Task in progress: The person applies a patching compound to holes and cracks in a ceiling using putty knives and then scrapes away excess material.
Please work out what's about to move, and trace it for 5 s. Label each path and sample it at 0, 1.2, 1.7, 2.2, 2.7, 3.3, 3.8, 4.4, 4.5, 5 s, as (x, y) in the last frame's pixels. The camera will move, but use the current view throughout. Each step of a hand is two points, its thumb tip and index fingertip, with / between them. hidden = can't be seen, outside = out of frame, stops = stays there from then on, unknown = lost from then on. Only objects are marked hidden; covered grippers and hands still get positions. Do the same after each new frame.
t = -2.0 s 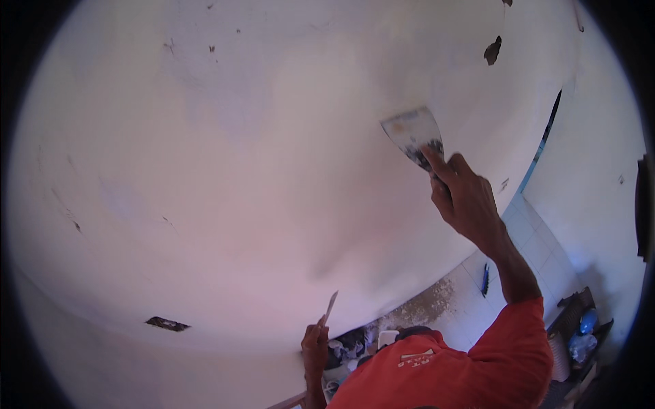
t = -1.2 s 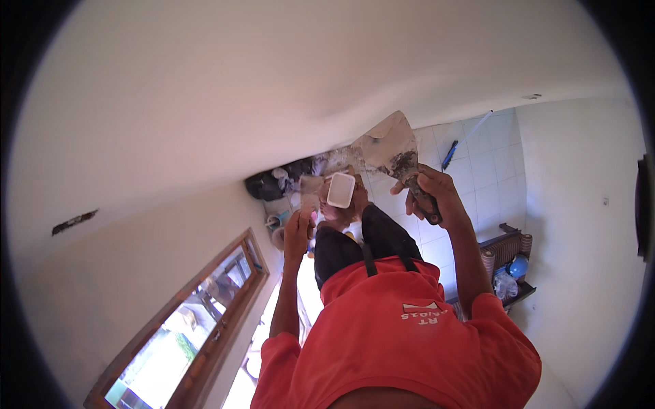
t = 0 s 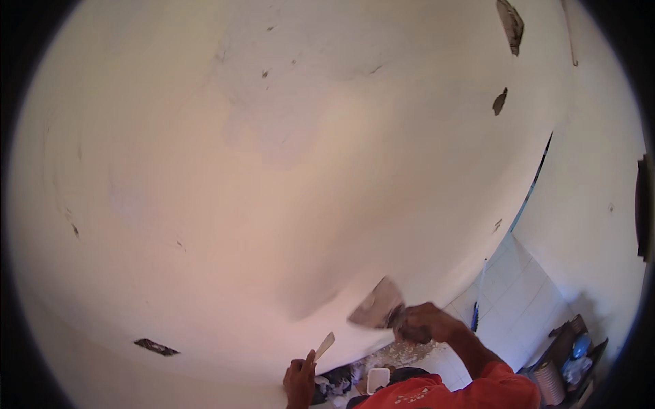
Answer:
wide putty knife: (391, 314) (480, 79) (250, 179) (257, 221) (273, 250) (285, 251) (263, 297) (224, 265) (239, 262) (210, 172)
narrow putty knife: (318, 354) (358, 355) (354, 354) (343, 356) (345, 354) (342, 361) (343, 362) (345, 360) (347, 357) (342, 360)
left hand: (316, 365)/(314, 352) (357, 364)/(357, 353) (353, 365)/(351, 354) (343, 366)/(341, 356) (345, 365)/(343, 356) (343, 371)/(342, 362) stops
right hand: (410, 317)/(400, 330) (492, 94)/(476, 73) (296, 197)/(229, 163) (284, 236)/(235, 205) (303, 263)/(245, 239) (314, 275)/(265, 247) (280, 316)/(241, 288) (269, 285)/(211, 270) (279, 285)/(227, 265) (238, 205)/(193, 156)

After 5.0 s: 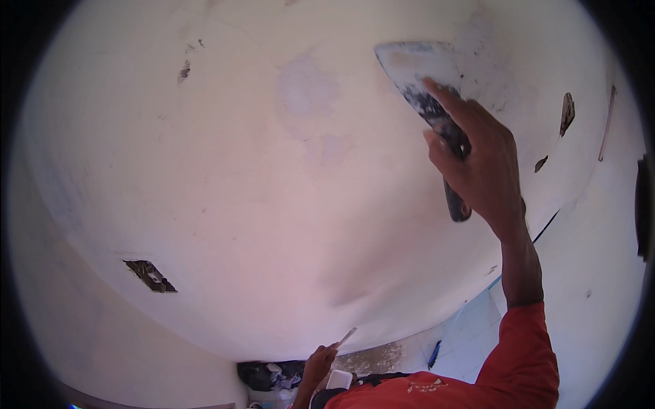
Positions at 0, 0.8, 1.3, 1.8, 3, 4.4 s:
wide putty knife: (432, 105) (436, 162) (438, 153) (431, 154) (426, 104) (390, 199)
right hand: (433, 139)/(429, 87) (435, 184)/(438, 137) (444, 176)/(440, 129) (437, 172)/(435, 123) (425, 142)/(417, 87) (394, 224)/(383, 176)

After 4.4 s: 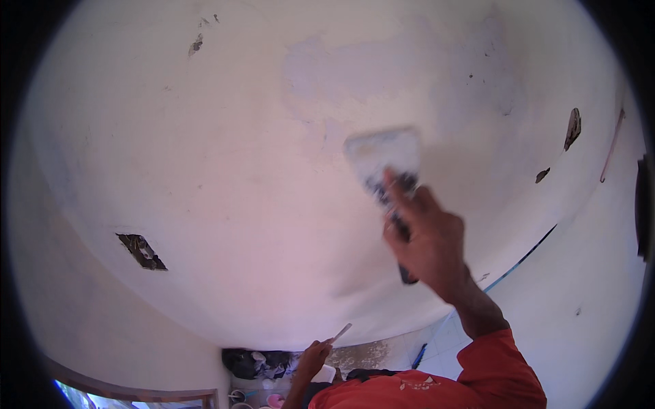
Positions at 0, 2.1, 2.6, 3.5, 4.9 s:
wide putty knife: (392, 190) (388, 244) (378, 299) (362, 314) (355, 319)
narrow putty knife: (335, 338) (227, 139) (231, 98) (212, 113) (216, 87)
left hand: (331, 346)/(331, 339) (210, 149)/(201, 152) (216, 102)/(206, 99) (207, 127)/(209, 149) (212, 85)/(217, 112)
right hand: (393, 216)/(386, 166) (408, 252)/(380, 257) (395, 303)/(384, 312) (378, 313)/(372, 324) (370, 319)/(366, 329)

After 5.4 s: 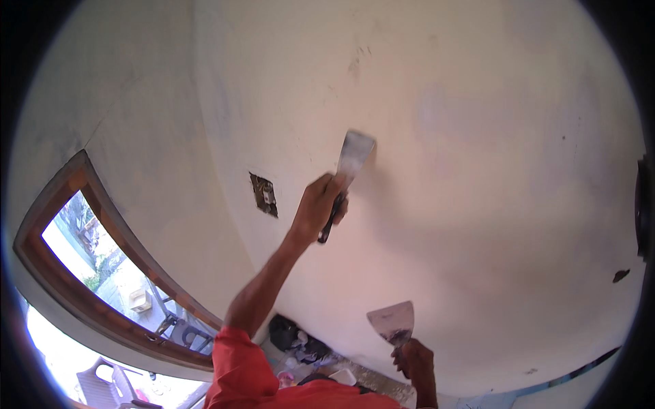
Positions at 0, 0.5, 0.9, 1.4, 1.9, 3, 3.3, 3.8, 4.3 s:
wide putty knife: (397, 336) (421, 298) (397, 288) (393, 295) (399, 298) (426, 51) (424, 32) (426, 21) (416, 26)
narrow putty knife: (344, 177) (344, 257) (340, 285) (335, 295) (325, 292) (358, 321) (356, 317) (362, 317) (364, 318)
left hand: (341, 174)/(341, 195) (335, 259)/(337, 277) (333, 285)/(326, 302) (324, 296)/(320, 312) (308, 297)/(306, 306) (350, 326)/(345, 336) (351, 320)/(346, 331) (357, 320)/(351, 331) (358, 321)/(355, 329)
right hand: (405, 346)/(396, 352) (428, 310)/(417, 310) (410, 297)/(402, 278) (401, 309)/(398, 289) (420, 314)/(411, 298) (429, 66)/(418, 31) (424, 48)/(420, 18) (430, 39)/(424, 9) (416, 43)/(411, 12)

